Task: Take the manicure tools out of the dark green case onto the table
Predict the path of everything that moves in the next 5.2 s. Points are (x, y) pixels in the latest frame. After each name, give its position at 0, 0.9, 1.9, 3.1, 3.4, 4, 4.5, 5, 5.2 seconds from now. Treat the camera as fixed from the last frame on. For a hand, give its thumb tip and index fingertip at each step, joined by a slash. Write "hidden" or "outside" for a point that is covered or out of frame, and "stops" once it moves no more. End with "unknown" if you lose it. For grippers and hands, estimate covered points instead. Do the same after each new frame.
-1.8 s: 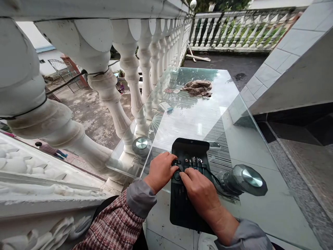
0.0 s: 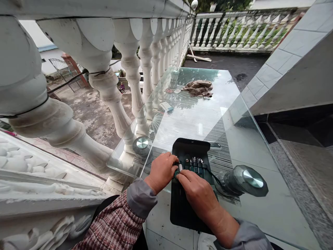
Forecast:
left hand: (173, 167)/(177, 165) (172, 168)/(176, 164) (173, 183)/(173, 164) (181, 173)/(183, 163) (183, 176)/(187, 167) stops
right hand: (185, 175)/(177, 183) (182, 171)/(182, 167) (198, 167)/(195, 163) (213, 163)/(208, 158) (213, 164)/(209, 159) (208, 166)/(208, 166) (204, 168)/(205, 165) (208, 164)/(207, 163) (214, 162)/(213, 159)

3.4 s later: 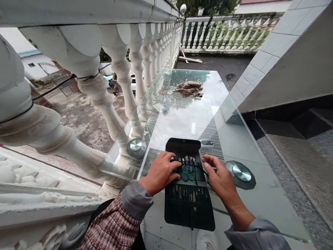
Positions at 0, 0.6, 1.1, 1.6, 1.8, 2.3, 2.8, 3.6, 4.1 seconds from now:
dark green manicure case: (186, 183) (187, 183) (187, 183) (187, 183) (186, 183) (186, 183) (186, 176) (190, 166) (191, 167)
left hand: (177, 176)/(180, 167) (177, 176)/(180, 167) (176, 178)/(180, 166) (176, 178)/(180, 165) (176, 177)/(180, 165) (164, 159)/(168, 152) (170, 160)/(172, 147) (171, 165)/(172, 152) (196, 195)/(198, 190)
right hand: (204, 162)/(201, 158) (200, 164)/(200, 164) (197, 167)/(197, 164) (200, 163)/(199, 161) (205, 160)/(204, 157) (205, 160)/(205, 158) unknown

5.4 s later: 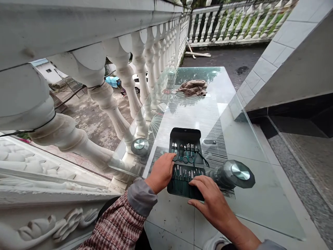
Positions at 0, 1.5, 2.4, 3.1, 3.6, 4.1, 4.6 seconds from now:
right hand: (192, 196)/(188, 187) (189, 191)/(189, 181) (186, 190)/(185, 179) (188, 188)/(186, 179) (186, 188)/(183, 185) (184, 189)/(181, 183) (183, 185)/(182, 180)

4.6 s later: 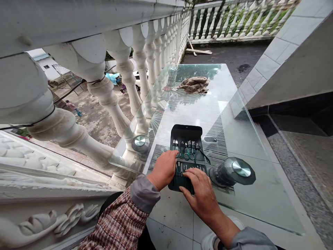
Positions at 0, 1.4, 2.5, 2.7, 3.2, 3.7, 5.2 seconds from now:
left hand: (173, 159)/(178, 155) (172, 158)/(178, 154) (172, 160)/(179, 156) (170, 160)/(176, 156) (168, 162)/(175, 158) (172, 166)/(174, 164) (171, 165)/(175, 162)
right hand: (184, 182)/(183, 176) (183, 188)/(178, 181) (197, 186)/(193, 176) (204, 186)/(200, 178) (214, 187)/(208, 183) (203, 192)/(199, 186) (203, 193)/(200, 187)

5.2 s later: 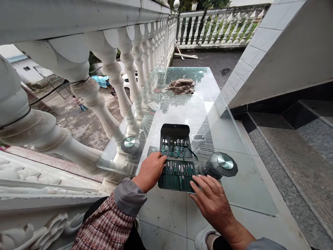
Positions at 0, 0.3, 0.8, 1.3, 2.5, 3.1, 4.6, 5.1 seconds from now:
left hand: (161, 165)/(165, 162) (161, 165)/(165, 161) (161, 165)/(165, 160) (161, 165)/(165, 160) (161, 165)/(165, 161) (162, 165)/(165, 161) (166, 162)/(169, 160) (192, 201)/(192, 198)
right hand: (191, 189)/(189, 183) (192, 189)/(188, 185) (193, 189)/(193, 179) (194, 190)/(191, 182) (187, 190)/(183, 180) (183, 194)/(179, 193) (199, 178)/(192, 176) (200, 177)/(193, 174)

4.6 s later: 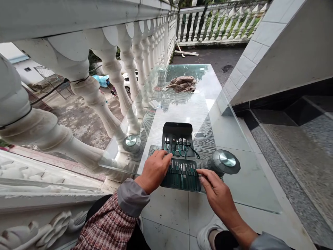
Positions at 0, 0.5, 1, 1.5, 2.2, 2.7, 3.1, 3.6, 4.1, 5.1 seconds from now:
left hand: (167, 160)/(171, 158) (194, 199)/(194, 196) (192, 202)/(201, 200) (191, 202)/(199, 199) (194, 203)/(202, 197) (194, 213)/(200, 209) (192, 209)/(201, 204) stops
right hand: (201, 175)/(194, 173) (202, 175)/(195, 172) (202, 172)/(196, 170) (196, 156)/(190, 157) (192, 157)/(186, 159) (192, 163)/(186, 165) (193, 164)/(186, 166) (186, 169)/(187, 175) (185, 169)/(189, 174) (186, 160)/(191, 166)

